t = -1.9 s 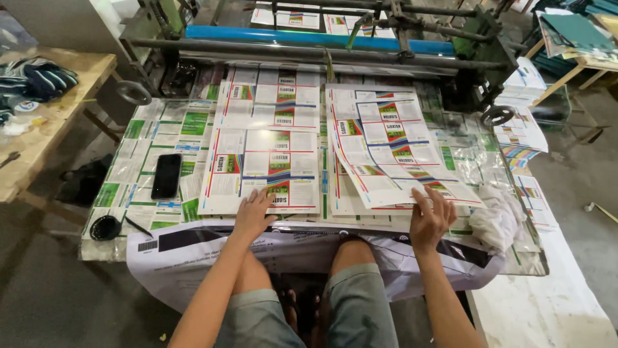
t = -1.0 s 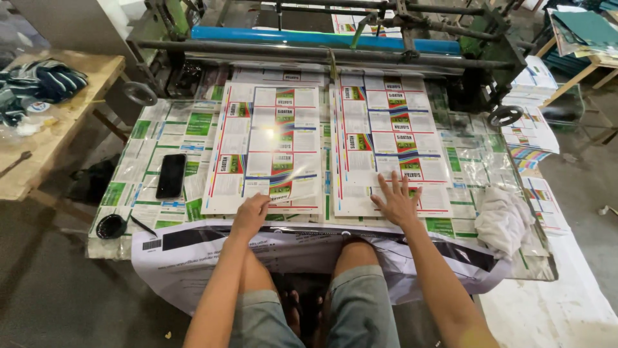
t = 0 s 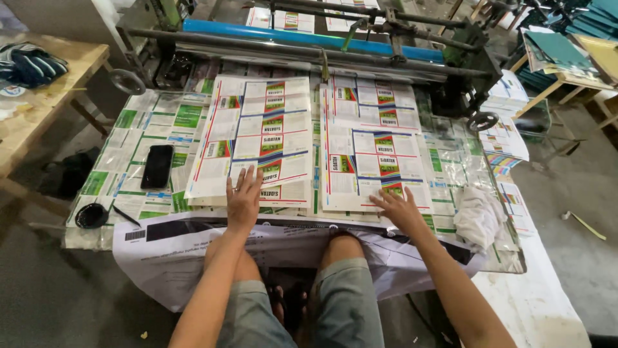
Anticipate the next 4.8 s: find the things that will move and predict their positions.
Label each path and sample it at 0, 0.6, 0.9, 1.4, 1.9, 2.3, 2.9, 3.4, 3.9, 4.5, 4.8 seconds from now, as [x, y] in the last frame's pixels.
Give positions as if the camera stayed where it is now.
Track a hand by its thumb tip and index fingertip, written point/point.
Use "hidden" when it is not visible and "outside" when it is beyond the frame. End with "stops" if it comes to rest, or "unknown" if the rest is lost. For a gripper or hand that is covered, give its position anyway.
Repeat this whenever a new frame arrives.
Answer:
printed label sheet: [255, 137] [260, 136] [269, 119] [277, 97] [284, 83] [284, 83] [284, 83] hidden hidden hidden hidden
printed label sheet: [375, 159] [374, 139] [373, 146] [375, 145] [380, 143] [377, 147] [378, 136] [372, 121] [372, 97] [372, 97] hidden
printed label sheet: hidden hidden hidden [255, 182] [259, 158] [259, 154] [261, 137] [258, 138] [273, 138] [261, 142] [242, 139]
printed label sheet: hidden hidden hidden hidden hidden hidden hidden hidden [365, 162] [371, 156] [372, 145]
left hand: [258, 190]/[260, 173] [262, 199]/[265, 185] [264, 185]/[268, 173] [270, 163]/[273, 150] [287, 185]/[283, 163] [261, 207]/[265, 191] [258, 199]/[262, 193] [253, 207]/[257, 195] [257, 188]/[257, 184] [261, 195]/[264, 187] [269, 196]/[270, 183]
right hand: [380, 214]/[371, 196] [386, 208]/[383, 197] [386, 212]/[386, 200] [384, 210]/[384, 196] [389, 208]/[389, 194] [380, 206]/[378, 192] [362, 202]/[371, 180] [356, 181]/[366, 161] [360, 210]/[357, 190] [378, 211]/[366, 200] [385, 212]/[372, 190]

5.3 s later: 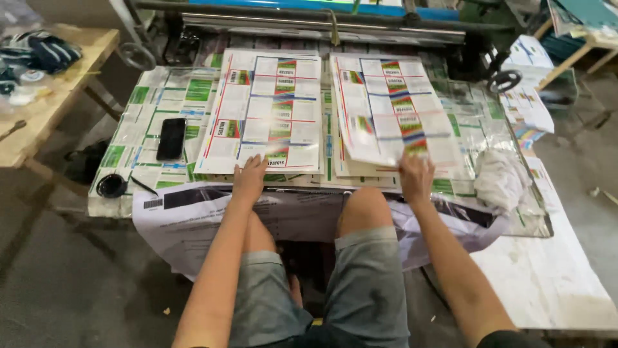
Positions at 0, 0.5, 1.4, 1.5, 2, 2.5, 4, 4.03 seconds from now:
printed label sheet: [266, 112] [276, 91] [269, 44] [269, 44] [269, 44] [269, 44] hidden hidden
printed label sheet: [394, 111] [383, 112] [383, 102] [382, 102] [383, 107] [379, 102] hidden hidden
printed label sheet: hidden hidden [260, 136] [260, 138] [261, 124] [264, 111] [267, 99] [267, 99]
left hand: [261, 173]/[266, 160] [266, 155]/[269, 149] [288, 146]/[282, 128] [281, 169]/[278, 146] [268, 176]/[271, 163] [263, 171]/[268, 155] [349, 170]/[349, 143] [349, 170]/[349, 144]
right hand: [402, 167]/[401, 156] [395, 173]/[392, 166] [396, 168]/[394, 158] [404, 164]/[400, 157] [375, 182]/[381, 160] [365, 179]/[374, 154] [397, 55]/[419, 46] [394, 58]/[417, 47]

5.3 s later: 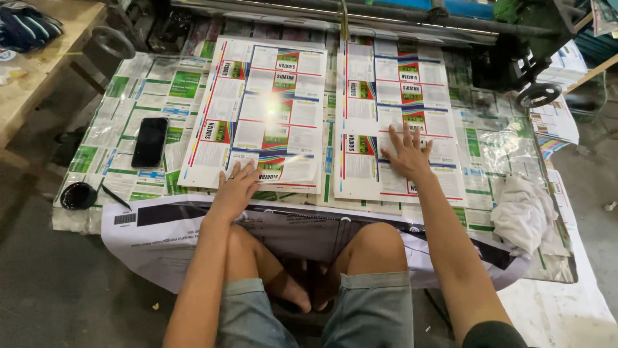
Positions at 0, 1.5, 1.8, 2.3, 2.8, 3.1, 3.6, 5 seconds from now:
printed label sheet: [261, 112] [271, 74] [271, 67] [271, 67] hidden hidden hidden hidden
printed label sheet: [396, 169] [393, 122] [395, 130] [397, 126] [396, 104] [394, 95] [393, 79] hidden
printed label sheet: hidden [253, 150] [255, 142] [261, 131] [262, 114] [259, 117] [256, 121] [265, 69]
printed label sheet: hidden hidden hidden hidden hidden [399, 175] [397, 149] [393, 133]
left hand: [259, 189]/[261, 171] [278, 136]/[274, 114] [266, 198]/[262, 169] [254, 189]/[257, 176] [252, 182]/[252, 181] [250, 185]/[256, 171] [250, 184]/[261, 164] [266, 198]/[264, 169]
right hand: [382, 149]/[390, 126] [401, 196]/[395, 182] [399, 203]/[394, 189] [385, 196]/[396, 173] [384, 169]/[396, 146] [381, 162]/[396, 139] [383, 202]/[386, 181] [401, 202]/[397, 193]

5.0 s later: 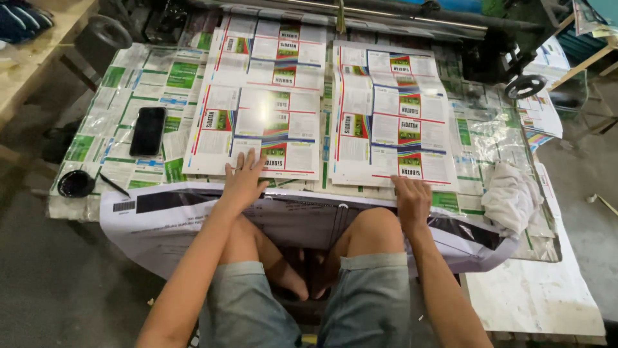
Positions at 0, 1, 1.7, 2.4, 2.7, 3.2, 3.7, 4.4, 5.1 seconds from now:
printed label sheet: [391, 116] [396, 88] [394, 58] [394, 58] hidden hidden hidden hidden hidden
printed label sheet: [255, 128] [261, 100] [257, 115] [268, 88] [270, 94] [282, 63] [281, 51] [281, 51] hidden
printed label sheet: hidden hidden [396, 138] [395, 115] [392, 110] [395, 97] [389, 102] [408, 111] [399, 91]
printed label sheet: hidden hidden hidden hidden hidden [252, 153] [250, 138] [266, 113] [265, 99]
left hand: [266, 184]/[264, 156] [260, 175]/[261, 158] [248, 169]/[256, 162] [255, 152]/[261, 143] [248, 165]/[261, 155] [259, 136]/[267, 125] [268, 153]/[271, 133] [264, 175]/[266, 158] [261, 170]/[264, 159]
right hand: [398, 187]/[394, 178] [379, 154]/[392, 131] [389, 190]/[384, 166] [407, 171]/[405, 165] [398, 181]/[394, 173] [397, 179]/[396, 167] [409, 168]/[403, 159] [377, 180]/[390, 156] [376, 162]/[387, 139]

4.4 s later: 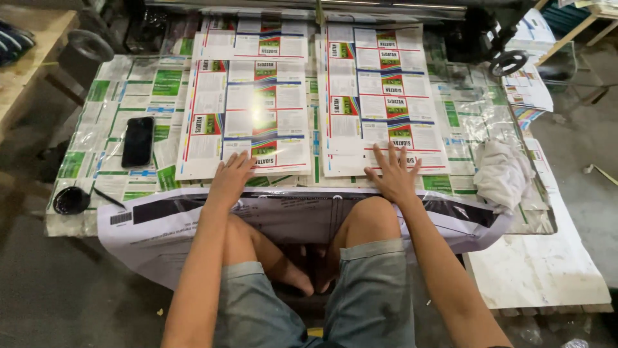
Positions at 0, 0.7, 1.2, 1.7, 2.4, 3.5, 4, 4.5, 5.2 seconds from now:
printed label sheet: [380, 97] [372, 78] [363, 52] [363, 52] hidden hidden hidden hidden hidden
printed label sheet: [249, 114] [247, 101] [242, 98] [242, 97] [245, 70] [253, 72] [253, 72] hidden hidden
printed label sheet: hidden hidden [381, 135] [371, 118] [377, 93] [351, 60] [354, 56] [375, 83] [387, 86]
printed label sheet: hidden hidden hidden hidden [239, 153] [239, 153] [239, 153] [239, 153] [253, 103]
left hand: [253, 176]/[254, 159] [250, 172]/[252, 161] [235, 156]/[242, 135] [238, 166]/[248, 150] [248, 128]/[251, 103] [334, 128]/[327, 109] [336, 127]/[330, 108] [341, 130]/[335, 111] [291, 143]/[280, 133]
right hand: [366, 170]/[376, 145] [363, 153]/[371, 129] [362, 154]/[371, 128] [362, 174]/[370, 149] [381, 166]/[382, 154] unknown

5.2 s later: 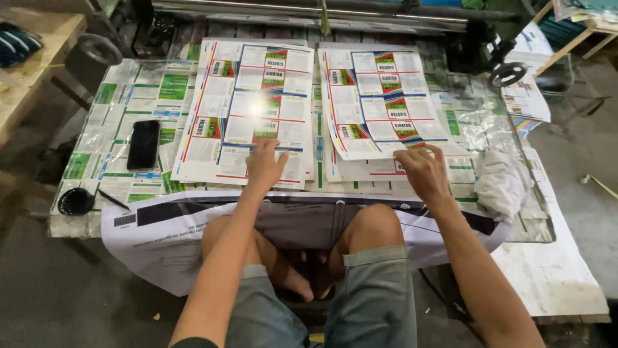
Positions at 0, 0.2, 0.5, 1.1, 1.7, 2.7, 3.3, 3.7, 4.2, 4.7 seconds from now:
printed label sheet: [384, 102] [382, 115] [379, 113] [379, 102] [374, 83] [370, 56] hidden hidden hidden hidden
printed label sheet: [251, 112] [247, 115] [247, 118] [250, 112] [252, 113] [243, 102] [253, 75] [257, 61] [252, 48] [252, 48]
printed label sheet: hidden hidden hidden hidden [384, 162] [381, 129] [382, 114] [385, 113] [382, 103] [381, 109]
printed label sheet: hidden hidden hidden hidden hidden hidden [248, 146] [248, 146] [242, 129] [250, 116]
left hand: [287, 155]/[276, 144] [271, 184]/[259, 157] [267, 191]/[257, 159] [265, 204]/[263, 164] [264, 198]/[265, 166] [256, 169]/[264, 161] [261, 137]/[272, 128] [267, 137]/[275, 117] [259, 188]/[264, 164] [259, 178]/[262, 165]
right hand: [405, 163]/[397, 157] [392, 180]/[385, 174] [387, 178]/[389, 177] [387, 173]/[379, 165] [377, 142]/[370, 133] [382, 184]/[380, 167] [391, 183]/[391, 177] [389, 189]/[395, 180] [405, 157]/[404, 154] [385, 176]/[381, 165]

